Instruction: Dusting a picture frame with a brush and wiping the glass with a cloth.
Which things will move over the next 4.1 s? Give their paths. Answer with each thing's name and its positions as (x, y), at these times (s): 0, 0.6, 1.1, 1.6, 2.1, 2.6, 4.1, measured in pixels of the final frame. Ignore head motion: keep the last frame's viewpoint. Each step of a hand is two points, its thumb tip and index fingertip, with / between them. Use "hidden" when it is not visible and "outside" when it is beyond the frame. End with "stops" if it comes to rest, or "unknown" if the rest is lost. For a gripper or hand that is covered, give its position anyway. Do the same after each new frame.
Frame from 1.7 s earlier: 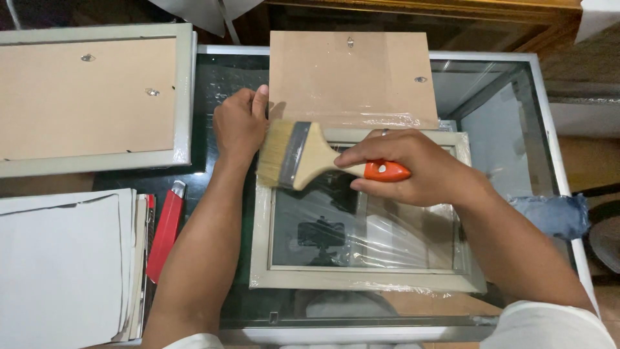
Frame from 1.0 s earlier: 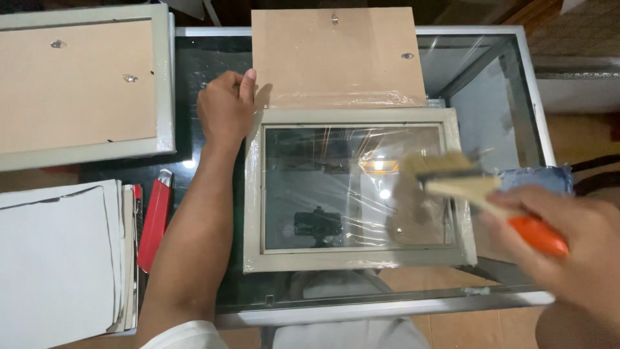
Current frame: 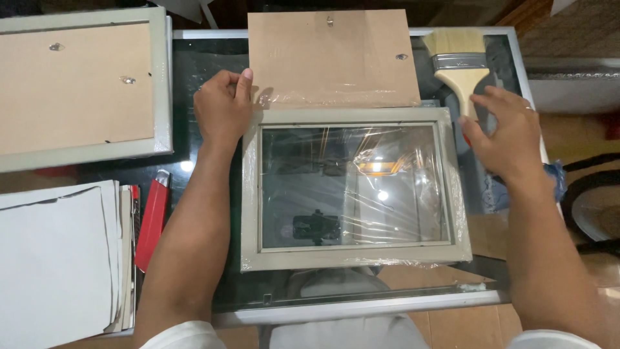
blue denim cloth: (523, 186) (523, 186) (523, 186) (520, 192) (488, 166) (332, 145) (310, 164)
left hand: (248, 74)/(242, 90) (275, 99)/(277, 84) (250, 108)/(236, 95) (245, 110)/(243, 113) (248, 112)/(244, 118) (259, 111)/(249, 117) (265, 109)/(253, 115)
right hand: (468, 123)/(475, 100) (401, 143)/(400, 111) (502, 156)/(533, 133) (498, 199)/(515, 172) (481, 174)/(523, 138) (344, 162)/(350, 128) (325, 180)/(310, 153)

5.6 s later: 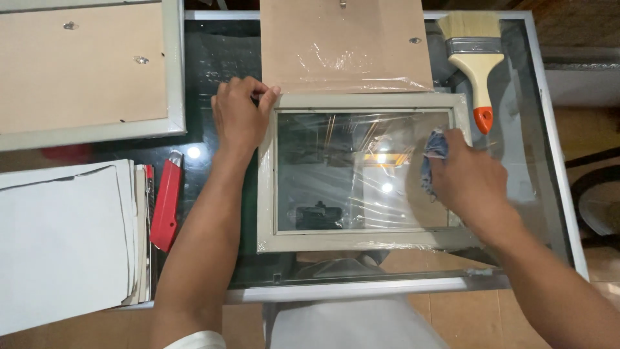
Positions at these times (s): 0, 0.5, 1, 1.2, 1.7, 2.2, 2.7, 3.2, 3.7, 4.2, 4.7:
blue denim cloth: (436, 158) (327, 132) (354, 123) (296, 120) (418, 123) (279, 126) (417, 131) (283, 154) (447, 193) (333, 177) (307, 160)
right hand: (436, 164)/(449, 148) (337, 147)/(336, 127) (357, 140)/(362, 114) (305, 143)/(301, 113) (442, 145)/(424, 116) (290, 150)/(275, 124) (419, 153)/(416, 128) (295, 173)/(284, 160) (465, 218)/(440, 193) (350, 199)/(325, 172) (324, 176)/(301, 153)

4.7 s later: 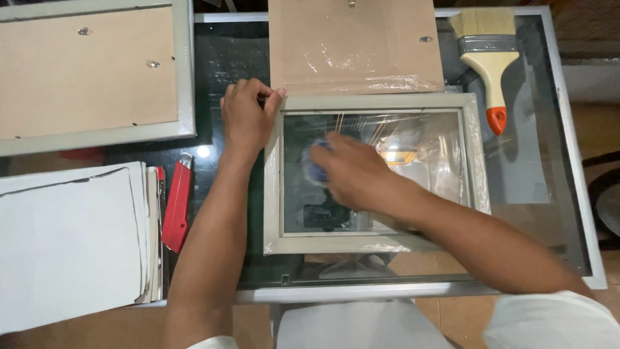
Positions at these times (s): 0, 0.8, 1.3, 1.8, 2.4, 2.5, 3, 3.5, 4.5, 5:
blue denim cloth: (316, 164) (294, 123) (294, 180) (421, 125) (427, 212) (376, 208) (439, 187) (295, 163) (391, 142) (297, 124)
right hand: (333, 180)/(310, 157) (299, 136)/(301, 122) (306, 195)/(296, 176) (430, 137)/(423, 120) (446, 237)/(423, 213) (395, 228)/(374, 210) (446, 202)/(435, 184) (318, 180)/(293, 158) (406, 154)/(388, 136) (310, 135)/(302, 118)

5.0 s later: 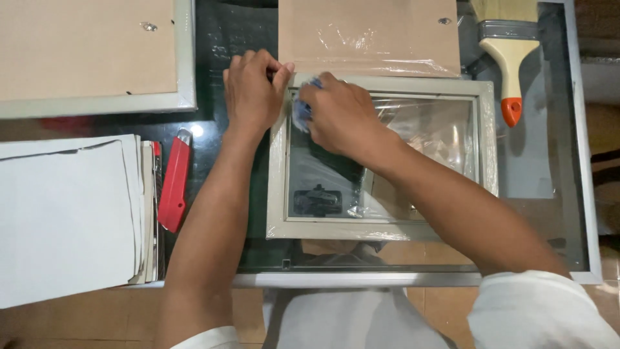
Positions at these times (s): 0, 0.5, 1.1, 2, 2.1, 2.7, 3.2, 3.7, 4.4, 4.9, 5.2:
blue denim cloth: (303, 107) (295, 160) (467, 157) (441, 187) (385, 185) (471, 204) (453, 147) (414, 103) (368, 123) (344, 98) (338, 203)
right hand: (316, 120)/(308, 100) (309, 170)/(299, 158) (477, 176)/(463, 153) (451, 206)/(434, 184) (409, 207)/(378, 183) (469, 219)/(463, 205) (450, 153)/(461, 148) (418, 112)/(431, 96) (371, 132)/(381, 130) (355, 104)/(363, 97) (346, 217)/(352, 199)

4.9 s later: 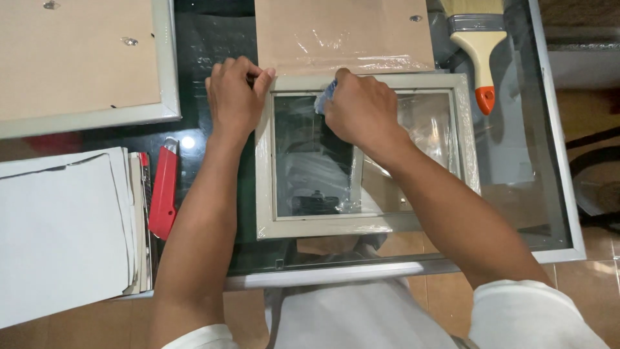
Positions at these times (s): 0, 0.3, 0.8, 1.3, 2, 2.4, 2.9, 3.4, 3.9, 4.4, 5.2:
blue denim cloth: (326, 98) (330, 199) (300, 199) (288, 98) (291, 130) (447, 143) (279, 128) (442, 145) (324, 145) (348, 159) (359, 182)
right hand: (337, 103)/(345, 96) (339, 212)/(343, 195) (313, 207)/(317, 192) (298, 106)/(305, 100) (311, 142)/(300, 119) (456, 156)/(442, 136) (287, 149)/(282, 120) (454, 167)/(440, 136) (345, 160)/(320, 144) (372, 174)/(345, 156) (384, 194)/(359, 187)

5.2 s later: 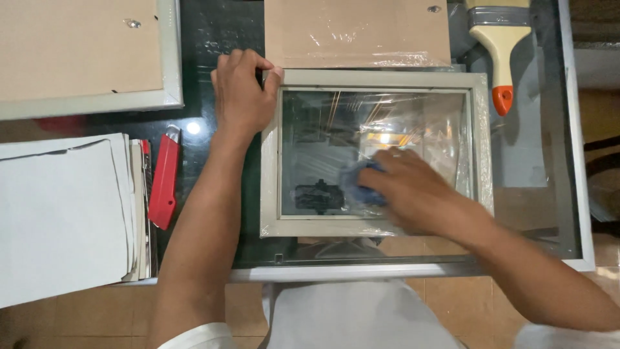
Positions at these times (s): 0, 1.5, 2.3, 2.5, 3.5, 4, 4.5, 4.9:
blue denim cloth: (364, 183) (392, 137) (392, 127) (290, 121) (370, 115) (329, 118) (291, 169) (463, 187)
right hand: (389, 197)/(363, 189) (399, 163)/(393, 135) (417, 152)/(393, 125) (310, 130)/(296, 120) (379, 141)/(367, 110) (331, 136)/(324, 114) (307, 191)/(297, 167) (465, 207)/(452, 182)

